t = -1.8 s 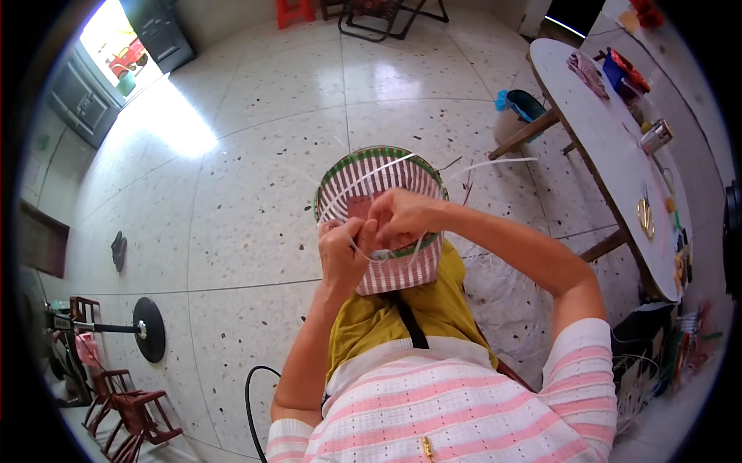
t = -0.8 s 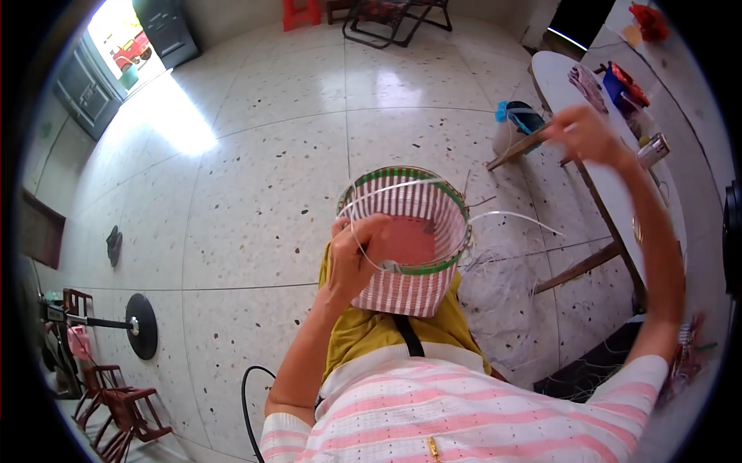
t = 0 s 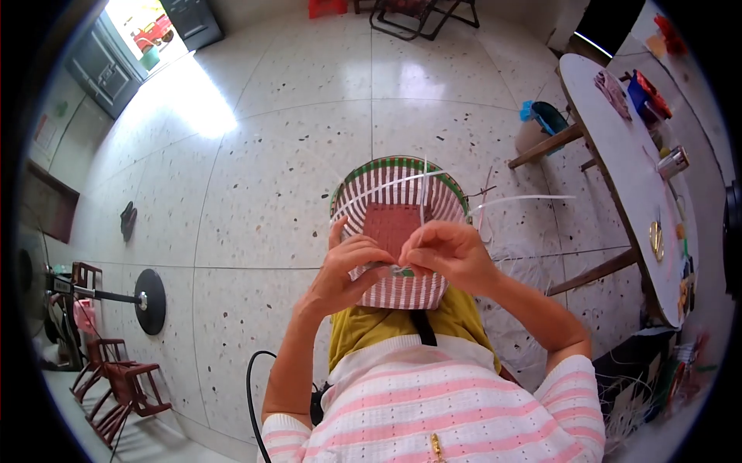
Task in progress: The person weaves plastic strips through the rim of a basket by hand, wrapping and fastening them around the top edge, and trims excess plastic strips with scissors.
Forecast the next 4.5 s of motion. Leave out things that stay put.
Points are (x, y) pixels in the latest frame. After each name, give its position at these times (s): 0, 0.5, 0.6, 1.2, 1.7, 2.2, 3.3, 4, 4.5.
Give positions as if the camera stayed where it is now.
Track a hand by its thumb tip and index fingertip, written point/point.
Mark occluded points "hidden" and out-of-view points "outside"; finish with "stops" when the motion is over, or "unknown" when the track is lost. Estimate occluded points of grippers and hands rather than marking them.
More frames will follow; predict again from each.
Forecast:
pink and white woven basket with green rim: (398, 229) (403, 228) (405, 226) (407, 224) (406, 224) (410, 227) (415, 231) (417, 219) (417, 219)
long white plastic strip: (422, 214) (416, 272) (420, 271) (431, 245) (416, 247) (443, 220) (395, 202) (411, 225) (414, 197)
left hand: (383, 268)/(389, 263) (396, 274)/(402, 266) (398, 273)/(403, 265) (413, 266)/(402, 262) (412, 264)/(399, 265) (407, 248)/(402, 249) (389, 203)/(404, 203) (401, 200)/(400, 188) (323, 169)/(339, 166)
right hand: (413, 254)/(414, 254) (439, 277)/(437, 277) (442, 272)/(440, 272) (451, 239)/(444, 240) (433, 248)/(428, 230) (499, 133)/(492, 123) (404, 213)/(406, 213) (414, 213)/(414, 213) (454, 209)/(455, 215)

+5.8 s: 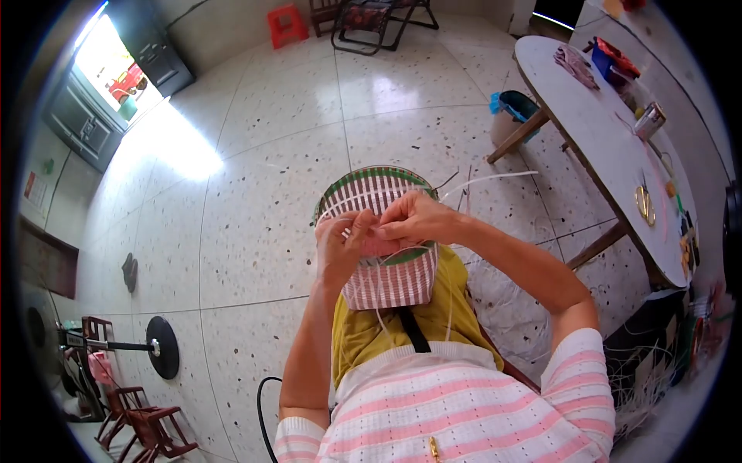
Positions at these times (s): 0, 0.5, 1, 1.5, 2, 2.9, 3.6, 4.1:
long white plastic strip: (376, 227) (358, 223) (352, 226) (369, 226) (361, 218) (362, 238) (369, 246) (376, 233)
left hand: (363, 212)/(364, 210) (300, 192)/(314, 195) (302, 190)/(312, 197) (362, 209)/(363, 211) (298, 191)/(305, 186) (371, 273)/(374, 259) stops
right hand: (380, 234)/(382, 240) (380, 238)/(380, 243) (374, 240)/(375, 245) (372, 229)/(371, 234) (372, 229)/(372, 235) (373, 247)/(372, 244) (375, 252)/(376, 247) (376, 255)/(376, 247)

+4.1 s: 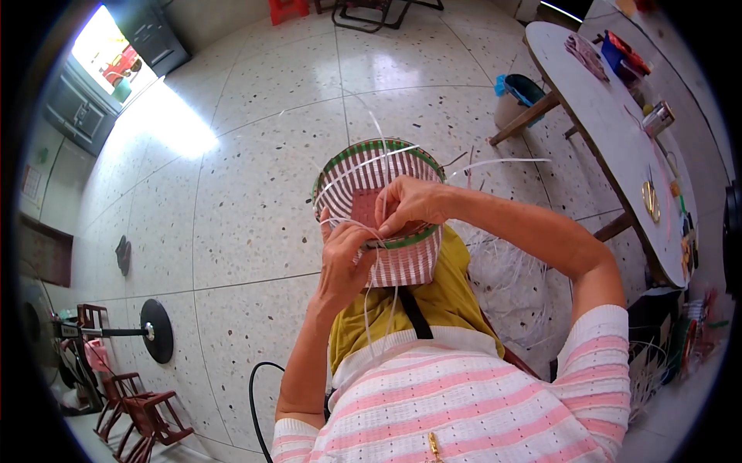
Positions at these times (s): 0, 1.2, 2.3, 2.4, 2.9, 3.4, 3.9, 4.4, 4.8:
long white plastic strip: (380, 211) (381, 223) (380, 220) (390, 245) (378, 276) (458, 293) (433, 290) (415, 315) (404, 210)
left hand: (372, 252)/(376, 239) (374, 253)/(377, 241) (375, 251)/(376, 236) (377, 248)/(377, 234) (373, 250)/(379, 234) (375, 241)/(375, 234) (380, 235)/(378, 227) (378, 248)/(378, 235) (376, 249)/(377, 235)
right hand: (381, 235)/(380, 226) (384, 235)/(382, 226) (403, 240)/(398, 234) (405, 254)/(402, 246) (401, 296)/(408, 285) (497, 341)/(504, 334) (520, 344)/(524, 349) (406, 312)/(384, 315) (372, 226)/(368, 228)

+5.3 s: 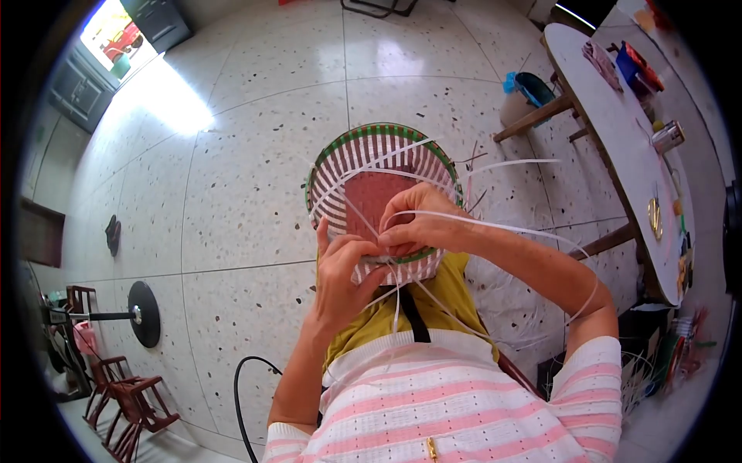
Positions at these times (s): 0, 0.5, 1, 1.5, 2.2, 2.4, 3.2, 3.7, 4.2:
long white plastic strip: (446, 216) (451, 216) (437, 183) (430, 175) (444, 290) (443, 304) (448, 271) (434, 271) (451, 295)
left hand: (385, 271)/(377, 255) (383, 273)/(374, 255) (380, 265)/(368, 251) (379, 254)/(368, 241) (380, 254)/(378, 235) (382, 255)/(379, 236) (385, 251)/(380, 234) stops
right hand: (380, 240)/(383, 235) (380, 253)/(384, 246) (378, 241)/(383, 242) (378, 237)/(382, 235) (456, 288)/(449, 276) (431, 301)/(425, 291) (466, 278)/(460, 278) (417, 248)/(413, 266) (487, 321)/(493, 327)

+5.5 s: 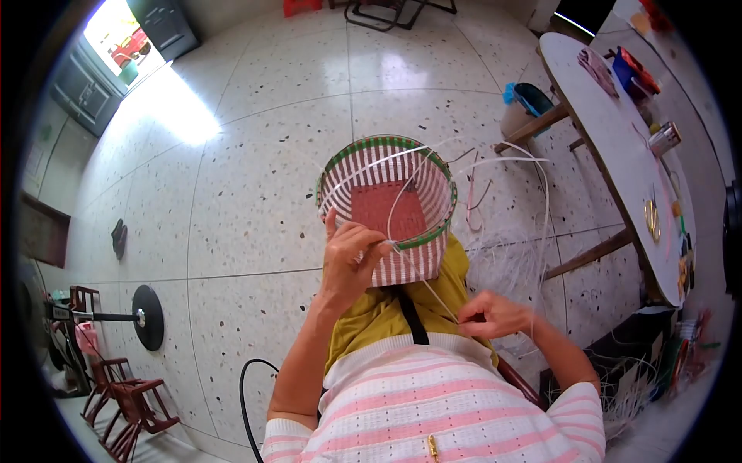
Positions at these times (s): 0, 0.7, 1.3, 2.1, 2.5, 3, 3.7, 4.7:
long white plastic strip: (450, 310) (450, 288) (445, 206) (413, 249) (415, 273) (448, 281) (450, 237) (430, 173)
left hand: (388, 246)/(384, 241) (392, 255)/(384, 242) (398, 251)/(381, 245) (401, 244)/(386, 239) (399, 240)/(383, 238) (398, 228)/(379, 226) (387, 244)/(371, 238) (390, 247)/(373, 238)
right hand: (463, 331)/(463, 329) (417, 261)/(418, 274) (552, 137)/(547, 136) (425, 266)/(424, 248) (435, 282)/(437, 281) unknown

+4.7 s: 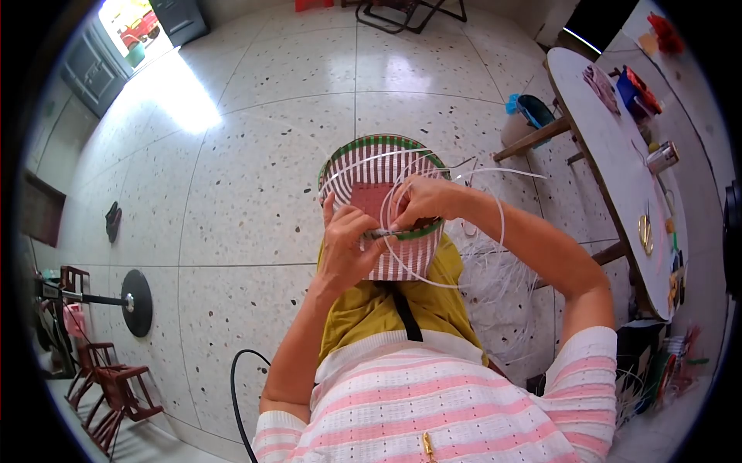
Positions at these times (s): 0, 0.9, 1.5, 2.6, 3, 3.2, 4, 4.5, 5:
long white plastic strip: (435, 174) (451, 197) (445, 212) (415, 243) (441, 303) (434, 291) (409, 250) (410, 245) (423, 265)
right hand: (395, 229)/(397, 226) (395, 236)/(391, 231) (392, 231)/(393, 227) (409, 264)/(408, 261) (484, 362)/(480, 360) (431, 286)/(431, 274) (397, 254)/(398, 248) (397, 247)/(395, 237) (410, 280)/(404, 248)

